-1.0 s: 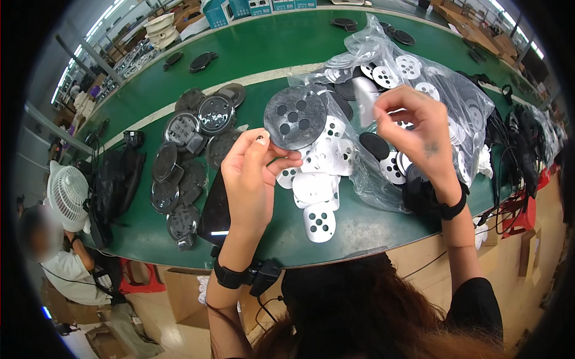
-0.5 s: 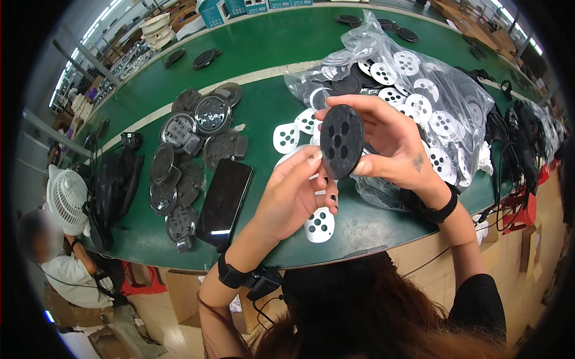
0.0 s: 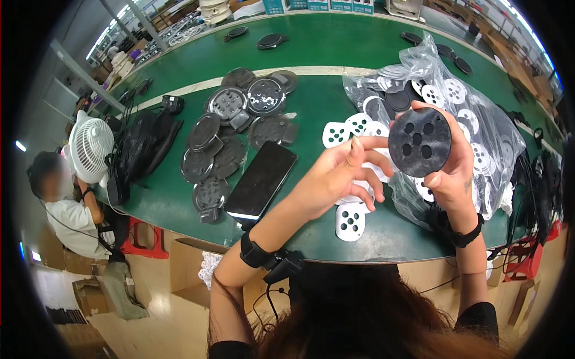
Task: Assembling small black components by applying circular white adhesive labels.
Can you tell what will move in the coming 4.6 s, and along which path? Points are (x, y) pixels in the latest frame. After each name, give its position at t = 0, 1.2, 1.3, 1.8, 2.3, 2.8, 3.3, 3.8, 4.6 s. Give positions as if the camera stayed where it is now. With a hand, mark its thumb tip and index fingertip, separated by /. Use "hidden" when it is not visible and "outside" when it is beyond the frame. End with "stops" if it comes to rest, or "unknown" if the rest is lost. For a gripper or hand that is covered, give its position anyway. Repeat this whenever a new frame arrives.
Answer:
black round adhesive pad: (420, 142) (430, 125) (424, 125) (428, 129) (427, 130) (415, 138) (405, 144) (401, 146) (393, 139)
translucent gray round plastic housing: (272, 132) (361, 120) (362, 122) (367, 127) (372, 131) (376, 137) (381, 147) (380, 147) (378, 136)
left hand: (368, 141)/(386, 149) (328, 130)/(333, 110) (331, 134)/(337, 114) (337, 137)/(344, 118) (341, 140)/(347, 120) (350, 148)/(350, 124) (362, 167)/(357, 141) (371, 169)/(365, 144) (374, 170)/(366, 141)
right hand: (417, 187)/(416, 104) (446, 125)/(424, 101) (444, 124)/(421, 98) (451, 129)/(429, 97) (450, 129)/(426, 100) (431, 135)/(428, 98) (420, 138)/(426, 111) (416, 141)/(423, 112) (395, 166)/(410, 121)

